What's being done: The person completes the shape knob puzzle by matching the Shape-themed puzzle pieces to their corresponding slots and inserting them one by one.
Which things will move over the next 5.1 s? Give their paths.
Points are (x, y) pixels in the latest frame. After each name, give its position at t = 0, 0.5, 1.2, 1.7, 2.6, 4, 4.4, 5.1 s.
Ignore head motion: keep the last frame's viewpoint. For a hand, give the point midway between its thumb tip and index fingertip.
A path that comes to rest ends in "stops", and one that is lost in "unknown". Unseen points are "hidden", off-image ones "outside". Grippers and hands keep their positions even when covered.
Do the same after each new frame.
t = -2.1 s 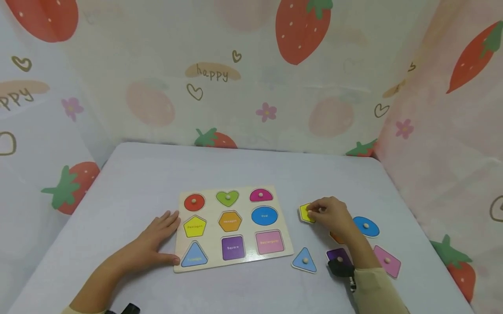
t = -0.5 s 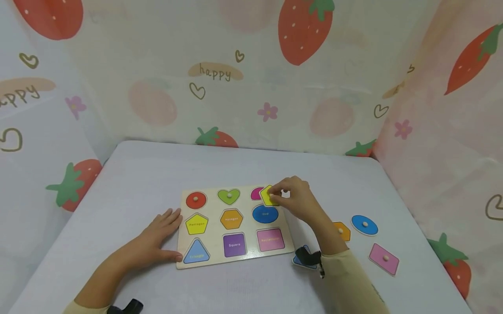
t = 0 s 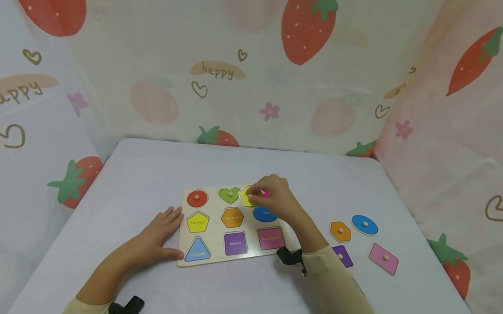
yellow pentagon puzzle piece: (249, 196) (227, 203) (204, 214) (198, 220) stops
right hand: (246, 193) (224, 199) (203, 208) (198, 213) (196, 215) (198, 212) (213, 208) (255, 204)

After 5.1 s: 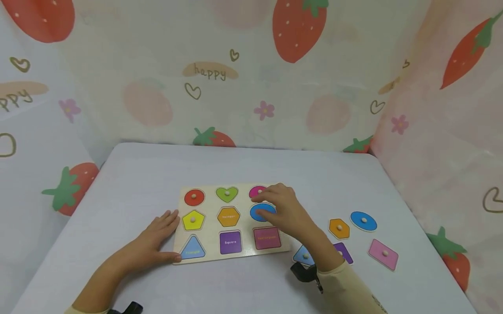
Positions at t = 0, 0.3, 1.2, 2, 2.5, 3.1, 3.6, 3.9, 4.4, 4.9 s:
orange hexagon puzzle piece: (340, 229) (340, 229) (340, 229) (339, 228) (339, 228) (339, 229) (333, 219) (331, 213) (309, 209) (285, 206)
right hand: (252, 204) (278, 204) (316, 207) (327, 219) (327, 222) (328, 222) (325, 215) (322, 209) (301, 205) (278, 202)

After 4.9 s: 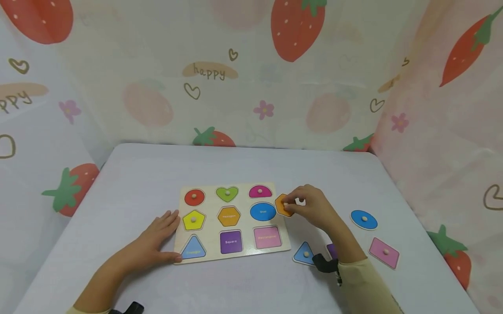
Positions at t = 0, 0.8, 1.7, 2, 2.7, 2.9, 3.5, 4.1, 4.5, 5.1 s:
orange hexagon puzzle piece: (285, 205) (246, 206) (228, 213) stops
right hand: (279, 201) (242, 203) (225, 209) (225, 210) (225, 211) (225, 212) (224, 211) (225, 211) (234, 204) (275, 194)

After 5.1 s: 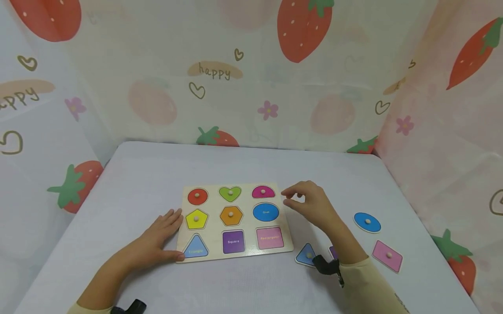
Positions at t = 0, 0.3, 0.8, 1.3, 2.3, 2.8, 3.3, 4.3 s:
blue oval puzzle piece: (367, 222) (367, 222) (367, 222) (367, 222) (367, 222) (366, 222) (366, 221) (358, 204)
right hand: (278, 195) (301, 194) (334, 196) (352, 203) (354, 217) (354, 218) (354, 217) (348, 199)

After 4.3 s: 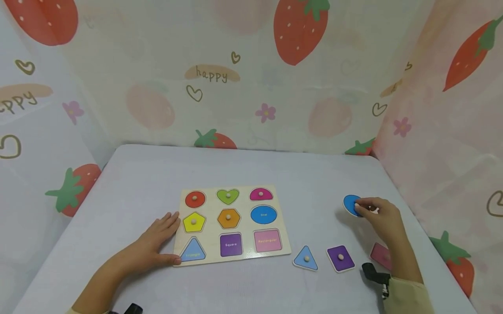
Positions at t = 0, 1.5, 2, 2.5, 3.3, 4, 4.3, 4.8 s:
blue oval puzzle piece: (356, 206) (301, 198) (280, 199) (266, 206) (263, 214) stops
right hand: (346, 201) (295, 194) (275, 195) (262, 201) (258, 210) stops

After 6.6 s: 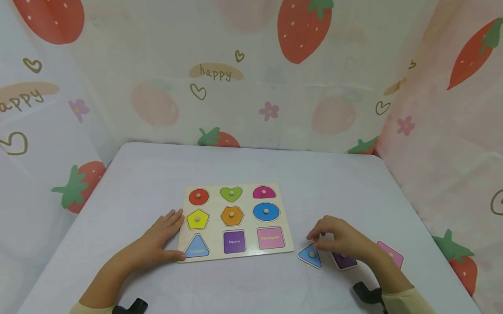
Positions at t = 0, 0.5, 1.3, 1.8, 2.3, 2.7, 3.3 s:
light blue triangle puzzle piece: (310, 255) (310, 255) (310, 247) (290, 230) (269, 225) (252, 222) (226, 222)
right hand: (303, 237) (301, 249) (302, 241) (283, 225) (263, 221) (248, 218) (222, 219)

